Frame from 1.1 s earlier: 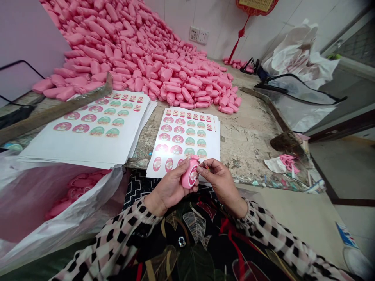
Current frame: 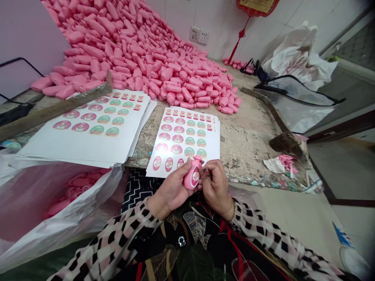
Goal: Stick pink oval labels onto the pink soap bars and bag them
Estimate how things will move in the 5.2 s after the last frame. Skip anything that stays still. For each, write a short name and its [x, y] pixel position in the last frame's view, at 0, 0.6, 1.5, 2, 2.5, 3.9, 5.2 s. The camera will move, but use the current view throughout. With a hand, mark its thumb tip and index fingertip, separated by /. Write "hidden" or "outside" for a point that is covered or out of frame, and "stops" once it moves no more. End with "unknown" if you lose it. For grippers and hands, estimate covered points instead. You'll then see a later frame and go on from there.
small thin metal pick: [204, 171] [202, 165] [203, 172] [200, 162] [200, 170] [202, 177] hidden
right hand: [204, 172]/[202, 173] [201, 168]/[200, 167] [205, 173]/[199, 170] [203, 169]/[200, 163] [198, 171]/[200, 173] [200, 178]/[198, 177] [199, 177]/[200, 175]

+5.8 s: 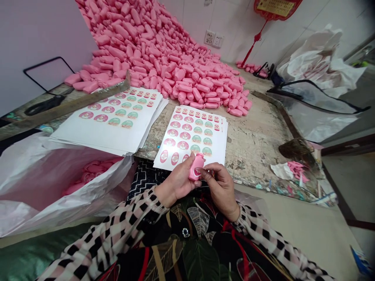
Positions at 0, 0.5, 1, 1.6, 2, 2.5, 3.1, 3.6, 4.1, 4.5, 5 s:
pink oval label: [198, 171] [201, 170] [210, 163] [201, 166] [199, 167] [198, 167] [199, 167] [199, 168] [199, 169] stops
right hand: [204, 173]/[204, 170] [206, 170]/[206, 169] [214, 163]/[217, 160] [203, 165]/[206, 164] [201, 165]/[204, 165] [202, 165]/[204, 165] [204, 165]/[205, 165] [204, 165]/[205, 166] [204, 164]/[206, 168] [202, 166]/[207, 170] [196, 172]/[207, 170]

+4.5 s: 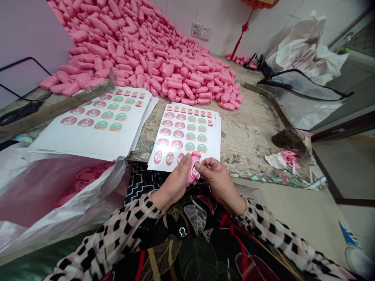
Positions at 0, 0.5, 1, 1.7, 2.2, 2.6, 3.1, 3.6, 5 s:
pink soap bar: [193, 168] [193, 168] [193, 169] [195, 171] [195, 173] [194, 172] [191, 170] [191, 171] [171, 163]
pink oval label: [195, 169] [194, 170] [194, 171] [195, 175] [195, 176] [194, 172] [191, 170] [191, 172] [171, 165]
left hand: [192, 155]/[200, 160] [191, 156]/[198, 158] [191, 155]/[199, 154] [193, 156]/[202, 159] [194, 157]/[204, 163] [193, 157]/[202, 161] [188, 155]/[196, 158] [189, 156]/[199, 159] [180, 158]/[179, 151]
right hand: [197, 164]/[203, 168] [191, 171]/[203, 167] [192, 173]/[204, 166] [196, 178]/[205, 171] [203, 165]/[206, 169] [195, 171]/[203, 170] [190, 181]/[200, 168] [201, 166]/[201, 167] [204, 146]/[203, 148]

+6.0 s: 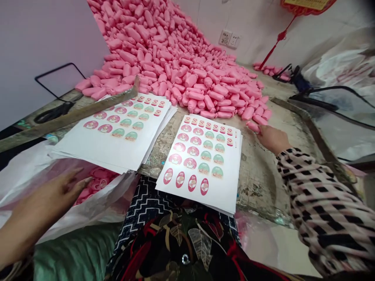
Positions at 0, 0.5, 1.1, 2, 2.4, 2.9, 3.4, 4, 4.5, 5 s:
pink soap bar: [253, 126] [206, 192] [191, 213] [199, 216] [200, 214] [199, 215] [199, 213] [198, 214] [184, 206] [185, 201]
pink oval label: [204, 187] [204, 187] [204, 187] [204, 187] [204, 187] [204, 187] [204, 187] [210, 182] [211, 181] [197, 199]
left hand: [91, 178]/[84, 172] [206, 182]/[209, 168] [201, 219]/[204, 200] [200, 218]/[210, 198] [202, 215]/[213, 194] [201, 216]/[213, 196] [200, 215]/[214, 194] [199, 213]/[213, 196] [197, 211]/[195, 187] [190, 177]/[199, 180]
right hand: [256, 133]/[257, 133] [213, 202]/[206, 191] [219, 187]/[217, 185] [216, 186]/[215, 185] [215, 187]/[214, 187] [214, 181]/[214, 182] [211, 184]/[214, 186] [215, 183]/[218, 185] [217, 181]/[220, 183] [205, 198]/[210, 200]

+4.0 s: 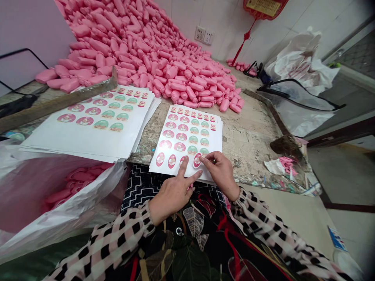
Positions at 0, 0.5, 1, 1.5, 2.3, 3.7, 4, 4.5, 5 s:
pink soap bar: [190, 187] [177, 176] [178, 173] [180, 174] [187, 177] hidden hidden hidden hidden
pink soap bar: [224, 105] [224, 105] [224, 105] [224, 105] [224, 105] hidden [176, 174] [177, 184] [178, 188]
pink oval label: [197, 160] [199, 158] [188, 169] [181, 174] [186, 181] hidden hidden hidden hidden
left hand: [191, 188]/[202, 172] [189, 178]/[185, 163] [180, 154]/[188, 156] [183, 153]/[194, 157] [184, 153]/[194, 159] unknown
right hand: [202, 159]/[205, 161] [204, 156]/[206, 160] [195, 167]/[199, 169] [188, 171]/[192, 173] [189, 171]/[191, 169] unknown

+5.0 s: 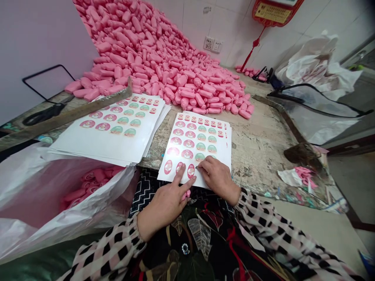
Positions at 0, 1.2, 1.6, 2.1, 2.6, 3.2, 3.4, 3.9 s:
pink oval label: [191, 171] [191, 171] [191, 171] [191, 171] [191, 171] [191, 171] [190, 171] [197, 164]

